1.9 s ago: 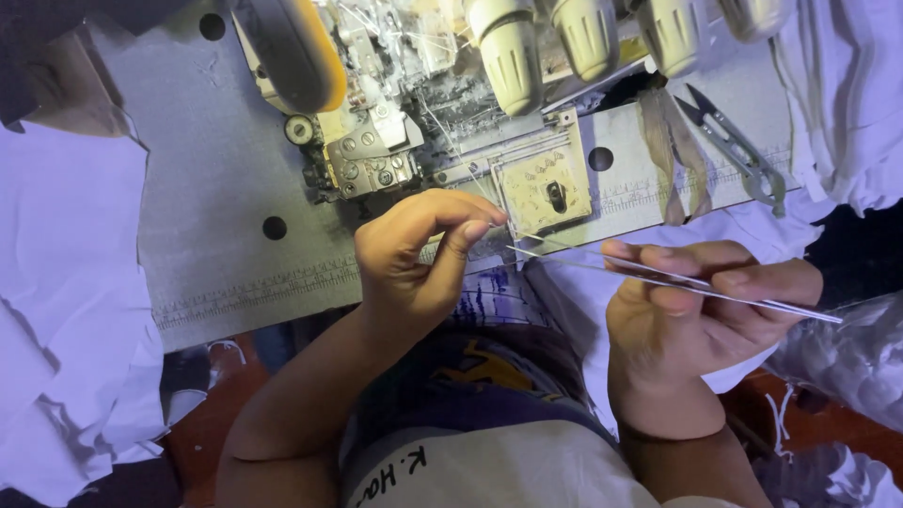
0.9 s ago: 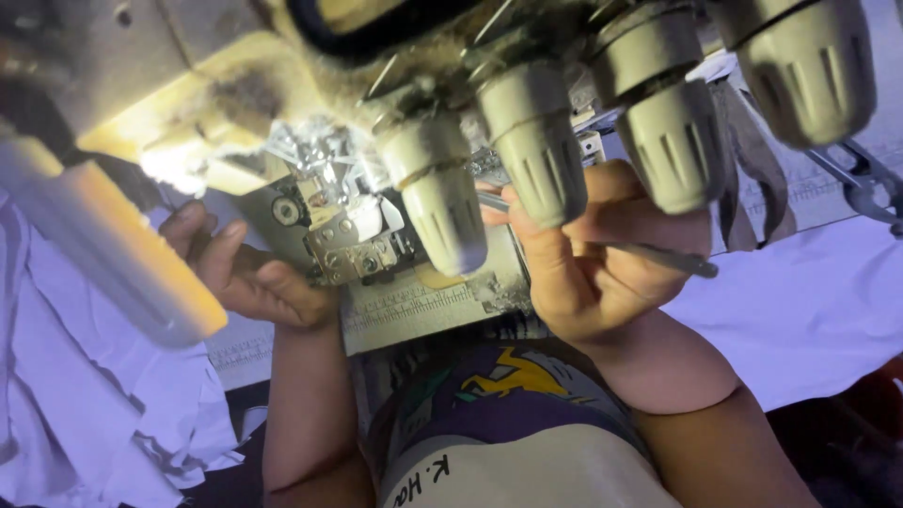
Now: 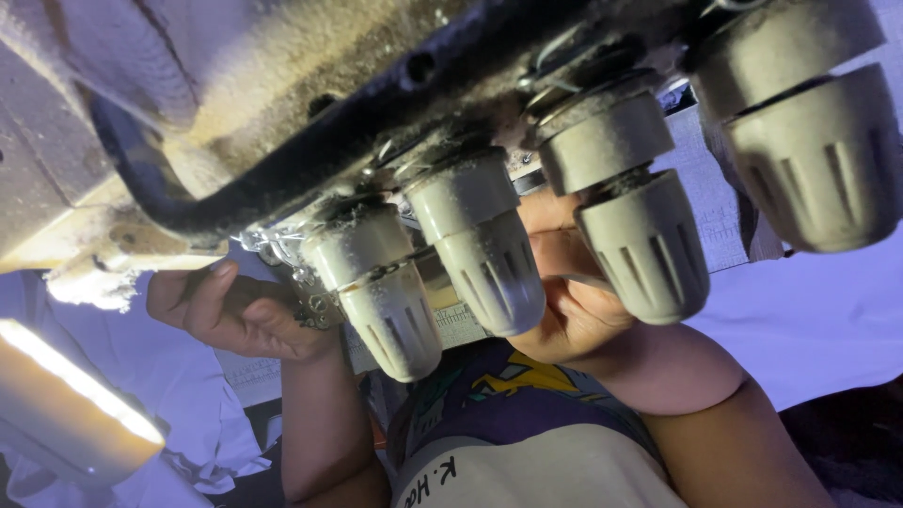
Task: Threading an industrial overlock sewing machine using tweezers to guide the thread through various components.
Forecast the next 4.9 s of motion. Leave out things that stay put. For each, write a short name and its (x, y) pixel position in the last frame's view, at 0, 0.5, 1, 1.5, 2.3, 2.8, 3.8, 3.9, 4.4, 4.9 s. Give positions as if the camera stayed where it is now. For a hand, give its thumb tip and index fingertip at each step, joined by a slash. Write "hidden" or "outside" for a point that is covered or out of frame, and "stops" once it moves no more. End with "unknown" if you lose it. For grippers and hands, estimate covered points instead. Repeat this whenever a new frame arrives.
long metal tweezers: (553, 278) (554, 271) (694, 349) (552, 267) (651, 335) (728, 387) (546, 271) (546, 268) (539, 263) (536, 257)
white sewing thread: hidden hidden (502, 291) (528, 318) hidden hidden hidden hidden hidden hidden
left hand: (247, 302)/(228, 269) (249, 301)/(229, 268) (456, 352)/(451, 367) (644, 434)/(647, 403) (582, 356)/(582, 366) (550, 319)/(514, 301) (374, 359)/(365, 361) (371, 358)/(361, 356) (363, 361)/(347, 363) (365, 357)/(349, 359)
right hand: (510, 284)/(504, 275) (500, 266)/(504, 245) (855, 380)/(875, 410) (557, 305)/(535, 296) (623, 253)/(596, 264) (668, 347)/(632, 329) (538, 272)/(565, 269) (545, 258)/(566, 270) (547, 250)/(605, 247) (546, 253)/(554, 258)

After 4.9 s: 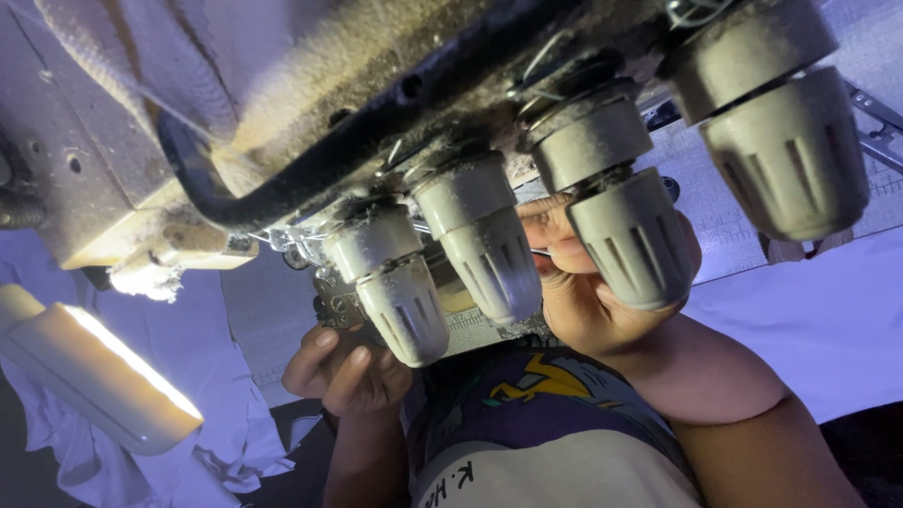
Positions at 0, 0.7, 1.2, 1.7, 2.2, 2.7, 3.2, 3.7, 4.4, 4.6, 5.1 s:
long metal tweezers: (539, 253) (541, 252) (539, 248) (571, 311) (588, 289) (547, 284) (608, 275) (586, 262) (547, 278) (547, 269) (545, 283)
left hand: (377, 353)/(362, 355) (376, 350)/(360, 354) (377, 349)/(363, 351) (380, 349)/(364, 352) (375, 350)/(361, 350) (376, 350)/(362, 349) (419, 355)/(448, 370) (438, 303)/(441, 294) (453, 285)/(464, 279) (454, 286)/(464, 283) (443, 285)/(460, 294)
right hand: (548, 249)/(556, 254) (549, 248)/(588, 229) (546, 242)/(552, 246) (601, 335)/(650, 321) (584, 299)/(630, 285) (550, 291)/(579, 288) (639, 262)/(669, 243) (572, 259)/(624, 253) (559, 301)/(573, 290) (579, 277)/(503, 248) (544, 291)/(577, 301)

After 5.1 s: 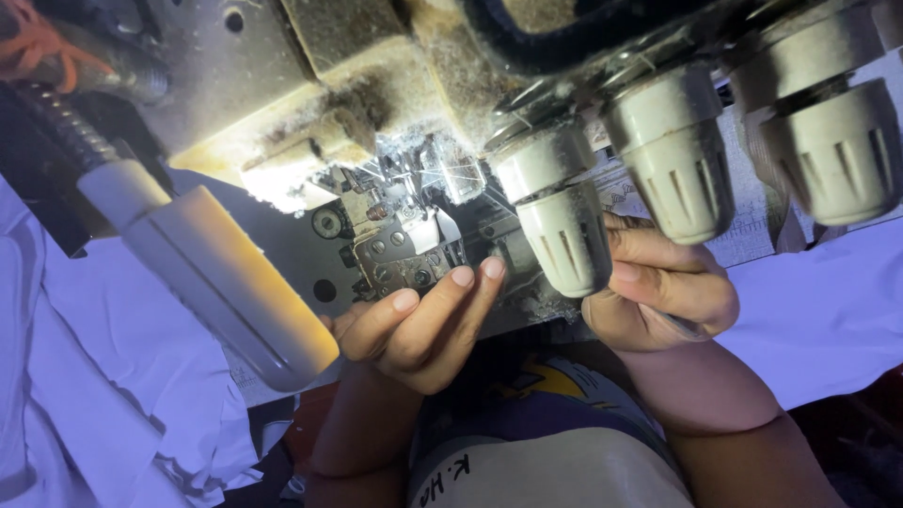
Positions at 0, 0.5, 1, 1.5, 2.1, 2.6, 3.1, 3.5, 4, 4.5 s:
long metal tweezers: (593, 264) (578, 268) (564, 250) (556, 255) (518, 253) (515, 259) (571, 236) (571, 229) (570, 228) (574, 236)
left hand: (488, 265)/(507, 274) (485, 268)/(501, 272) (495, 266)/(503, 276) (502, 269)/(497, 286) (483, 276)/(495, 298) (483, 302)/(493, 311) (480, 312)/(486, 295) (478, 321)/(478, 305) (476, 312)/(480, 298) (480, 290)/(491, 294)
right hand: (590, 272)/(627, 281) (571, 263)/(602, 280) (551, 262)/(606, 268) (574, 267)/(578, 250) (526, 270)/(536, 253) (530, 273)/(529, 256) (597, 236)/(590, 235) (597, 241)/(594, 220) (599, 228)/(584, 224) (625, 230)/(603, 232)

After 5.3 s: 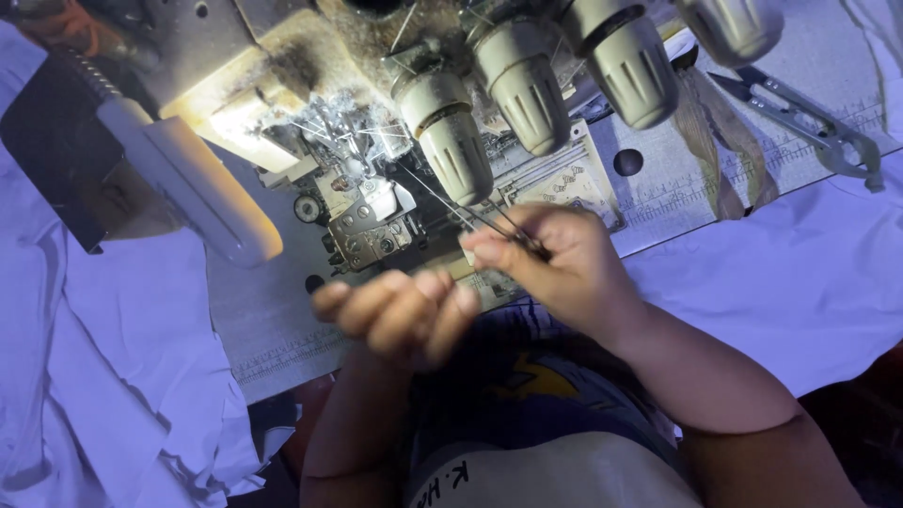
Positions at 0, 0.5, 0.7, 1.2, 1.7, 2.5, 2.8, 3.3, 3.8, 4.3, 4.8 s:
long metal tweezers: (508, 231) (528, 202) (515, 218) (488, 209) (484, 207) (488, 204) (486, 202) (486, 202) (510, 207) (528, 215) (499, 197)
white sewing thread: (440, 198) (429, 225) (425, 236) (424, 236) (421, 233) (421, 233) (418, 232) hidden hidden hidden hidden
left hand: (470, 288)/(475, 291) (459, 229)/(458, 233) (442, 258)/(453, 263) (437, 259)/(455, 259) (449, 251)/(449, 253) (459, 249)/(445, 248) (449, 248)/(445, 247) (445, 246)/(445, 249) (453, 251)/(447, 249) (441, 266)/(439, 261) (449, 255)/(436, 255)
right hand: (479, 250)/(472, 247) (523, 203)/(522, 186) (503, 223)/(521, 247) (489, 222)/(492, 218) (495, 217)/(512, 250) (507, 213)/(509, 241) (499, 217)/(506, 243) (493, 219)/(507, 241) (517, 214)/(519, 252) (502, 205)/(483, 201) (498, 208)/(501, 192)

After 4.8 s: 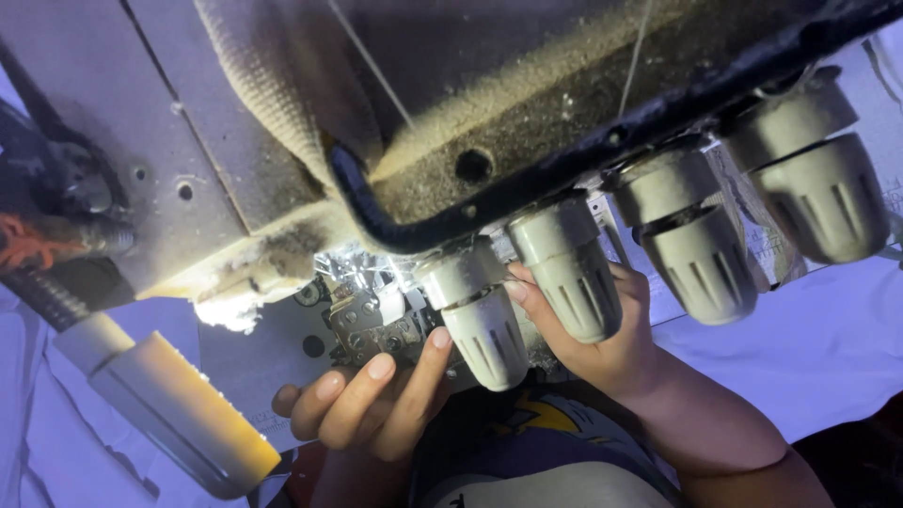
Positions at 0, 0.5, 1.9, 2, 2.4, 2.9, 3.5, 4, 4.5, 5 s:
long metal tweezers: (514, 277) hidden hidden hidden (540, 278) (518, 290) (491, 305) (560, 377) (532, 345) (501, 311)
white sewing thread: hidden hidden hidden (436, 326) (444, 317) (434, 352) (437, 350) (406, 350) (440, 317) (442, 351)
left hand: (464, 362)/(449, 358) (405, 371)/(451, 367) (445, 361)/(453, 370) (449, 375)/(458, 374) (462, 360)/(472, 356) (452, 407)/(464, 405) (460, 407)/(467, 394) (399, 402)/(433, 399) (468, 334)/(471, 352) (445, 423)/(466, 415)
right hand: (513, 288)/(516, 272) (544, 274)/(622, 273) (557, 257)/(576, 264) (568, 257)/(621, 271) (549, 277)/(545, 255) (539, 309)/(568, 370) (504, 312)/(494, 293) (583, 346)/(557, 354) (704, 326)/(680, 314) (515, 320)/(505, 310)

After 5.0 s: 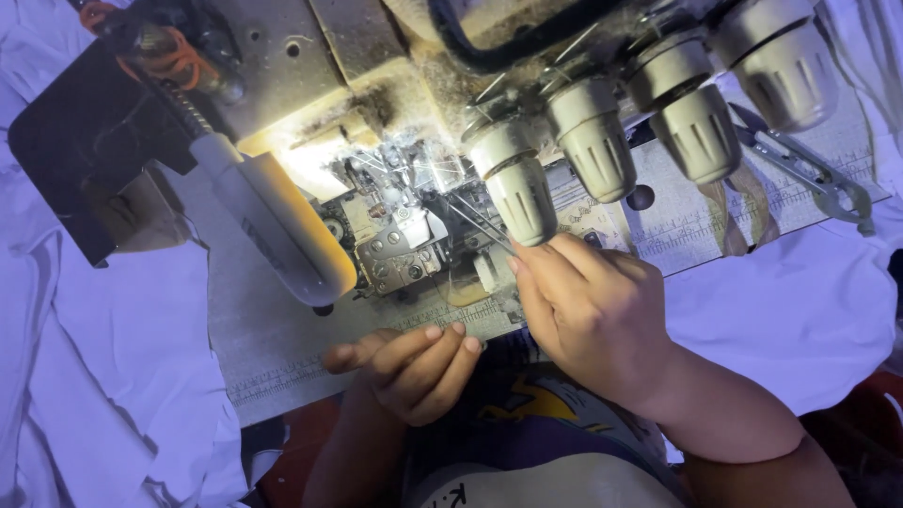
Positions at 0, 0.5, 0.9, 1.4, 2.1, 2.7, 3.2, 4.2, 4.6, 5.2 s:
long metal tweezers: (508, 246) (503, 226) hidden hidden hidden (759, 254) (527, 235) (537, 266) (531, 228) (750, 307)
white sewing thread: (450, 289) (449, 295) (462, 249) (472, 237) (467, 239) (463, 241) (491, 277) (480, 247) (492, 277) hidden
left hand: (453, 351)/(471, 351) (430, 378)/(465, 369) (411, 370)/(440, 375) (475, 296)/(469, 308) (479, 250)/(465, 251) (512, 279)/(518, 300) (564, 326)/(559, 314) (616, 424)/(594, 374) (604, 363)/(587, 364) (606, 354)/(628, 372)
right hand: (520, 253)/(511, 246) (525, 238)/(499, 224) (600, 250)/(564, 267) (632, 265)/(598, 282) (654, 261)/(618, 276) (681, 243)/(687, 223) (484, 254)/(464, 244) (503, 255)/(502, 252) (484, 244)/(459, 228) (650, 328)/(642, 349)

